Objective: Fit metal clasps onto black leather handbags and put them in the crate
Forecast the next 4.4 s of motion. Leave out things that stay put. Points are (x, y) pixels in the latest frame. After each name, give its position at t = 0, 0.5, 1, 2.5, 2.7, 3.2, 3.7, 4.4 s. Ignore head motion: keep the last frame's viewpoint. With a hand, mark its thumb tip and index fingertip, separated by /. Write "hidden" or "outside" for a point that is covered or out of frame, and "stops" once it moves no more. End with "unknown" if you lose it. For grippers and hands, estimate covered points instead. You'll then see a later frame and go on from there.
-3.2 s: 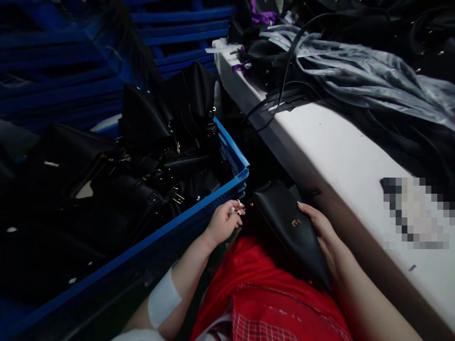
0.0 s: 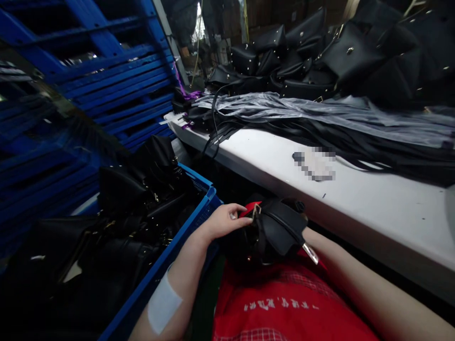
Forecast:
black leather handbag with gold clasp: (269, 233) (276, 210) (279, 247) (275, 240) (275, 234) (276, 238) (274, 238) (251, 228)
left hand: (252, 220)/(249, 215) (245, 228)/(251, 229) (248, 242)/(239, 226) (232, 229)/(236, 216) (230, 229)/(235, 217) (231, 232)/(236, 220) (225, 228)/(230, 217) (220, 210)/(219, 205)
right hand: (280, 213)/(274, 211) (259, 194)/(256, 189) unknown

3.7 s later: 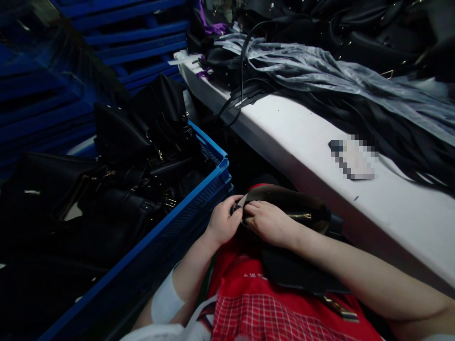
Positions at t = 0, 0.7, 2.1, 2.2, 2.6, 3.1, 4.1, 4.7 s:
black leather handbag with gold clasp: (293, 232) (279, 222) (284, 224) (282, 224) (285, 228) (282, 229) (275, 232) (279, 228)
left hand: (239, 209)/(245, 198) (240, 191)/(238, 184) (263, 205)/(262, 207) (259, 203)/(260, 206) (271, 213)/(268, 218) (264, 200)/(262, 195) (258, 203)/(256, 209) (262, 204)/(261, 203)
right hand: (246, 224)/(248, 227) (273, 208)/(269, 219) (269, 224)/(263, 226) (268, 226)/(263, 228) (273, 215)/(271, 223) (269, 217)/(264, 221) (265, 226)/(263, 229) (272, 213)/(270, 222)

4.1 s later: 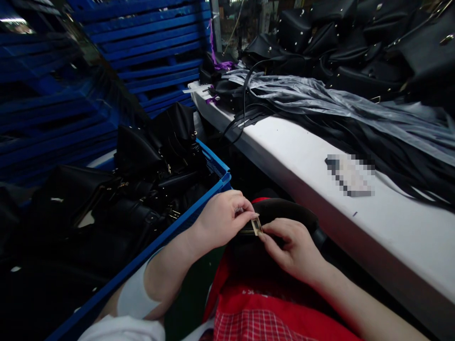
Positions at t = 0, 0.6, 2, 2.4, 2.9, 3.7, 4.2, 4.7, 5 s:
black leather handbag with gold clasp: (270, 242) (274, 238) (276, 244) (278, 244) (282, 237) (281, 237) (284, 236) stops
left hand: (255, 214)/(252, 219) (258, 214)/(258, 213) (262, 232)/(263, 235) (261, 229)/(257, 234) (256, 224)/(249, 228) (258, 212)/(262, 210) (268, 218)/(271, 213) (267, 213)/(265, 217) (265, 210)/(263, 217)
right hand: (261, 235)/(260, 239) (268, 224)/(267, 233) (262, 246)/(267, 253) (264, 247)/(267, 251) (265, 231)/(270, 242) (269, 229)/(271, 238) (272, 227)/(269, 234) stops

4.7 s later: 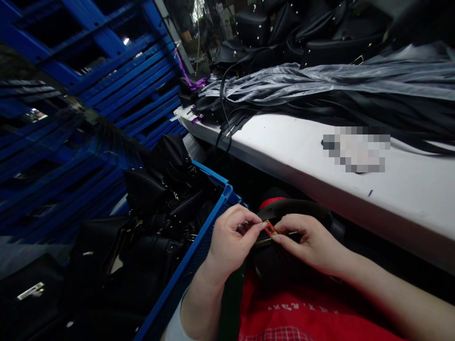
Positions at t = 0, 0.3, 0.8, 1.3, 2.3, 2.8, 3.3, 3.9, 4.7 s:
black leather handbag with gold clasp: (291, 242) (289, 243) (287, 243) (287, 244) (289, 247) (285, 239) (288, 233) stops
left hand: (264, 223)/(263, 228) (262, 221)/(261, 228) (263, 224)/(264, 225) (261, 221)/(263, 228) (273, 221)/(270, 235) (268, 217)/(265, 227) (267, 215)/(265, 224) (266, 217)/(266, 223) (274, 214)/(271, 230)
right hand: (273, 237)/(274, 241) (273, 235)/(277, 242) (273, 234)/(277, 241) (274, 240)/(280, 246) (279, 221)/(276, 221) (273, 211)/(268, 215) (273, 209)/(269, 213) (275, 210)/(277, 216) (275, 206)/(269, 209)

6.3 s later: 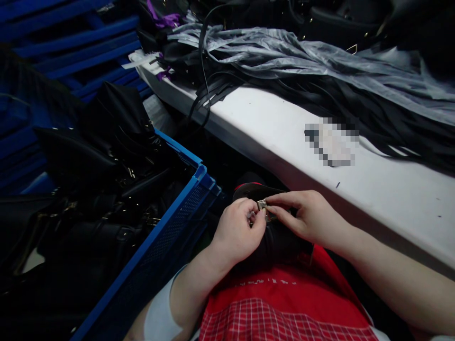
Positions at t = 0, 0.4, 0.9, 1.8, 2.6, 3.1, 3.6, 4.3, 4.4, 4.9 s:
black leather handbag with gold clasp: (273, 229) (276, 231) (275, 228) (270, 229) (271, 228) (270, 230) (266, 229) (263, 229) (262, 229) (261, 232)
left hand: (262, 211)/(258, 222) (265, 216)/(262, 220) (265, 213)/(260, 219) (282, 226)/(275, 239) (289, 230)/(279, 240) (290, 232)/(278, 242) (291, 233)/(279, 244) (287, 230)/(276, 243) (284, 227)/(275, 242) (281, 227)/(273, 243)
right hand: (272, 209)/(263, 206) (275, 211)/(275, 214) (273, 212)/(275, 216) (283, 214)/(272, 213) (287, 215)/(276, 216) (283, 220)/(280, 221) (282, 221)/(279, 222) (278, 220)/(276, 218) (278, 217)/(272, 208) (280, 224)/(269, 217)

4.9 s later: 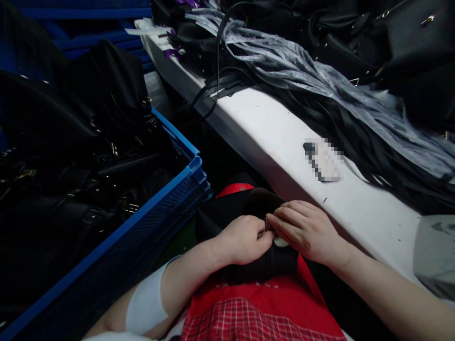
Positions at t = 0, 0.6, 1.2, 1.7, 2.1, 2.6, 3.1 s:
black leather handbag with gold clasp: (252, 235) (256, 232) (264, 230) (266, 236) (269, 233) (274, 235) (268, 238)
left hand: (272, 233)/(262, 246) (268, 223)/(265, 211) (274, 224)/(270, 228) (268, 227)/(266, 233) (261, 234)/(265, 236) (230, 196)/(233, 193) (240, 223)/(217, 224)
right hand: (274, 229)/(263, 221) (279, 227)/(276, 231) (287, 206)/(278, 202) (270, 218)/(257, 212) (278, 213)/(269, 211) (280, 266)/(266, 257) (269, 338)/(246, 326)

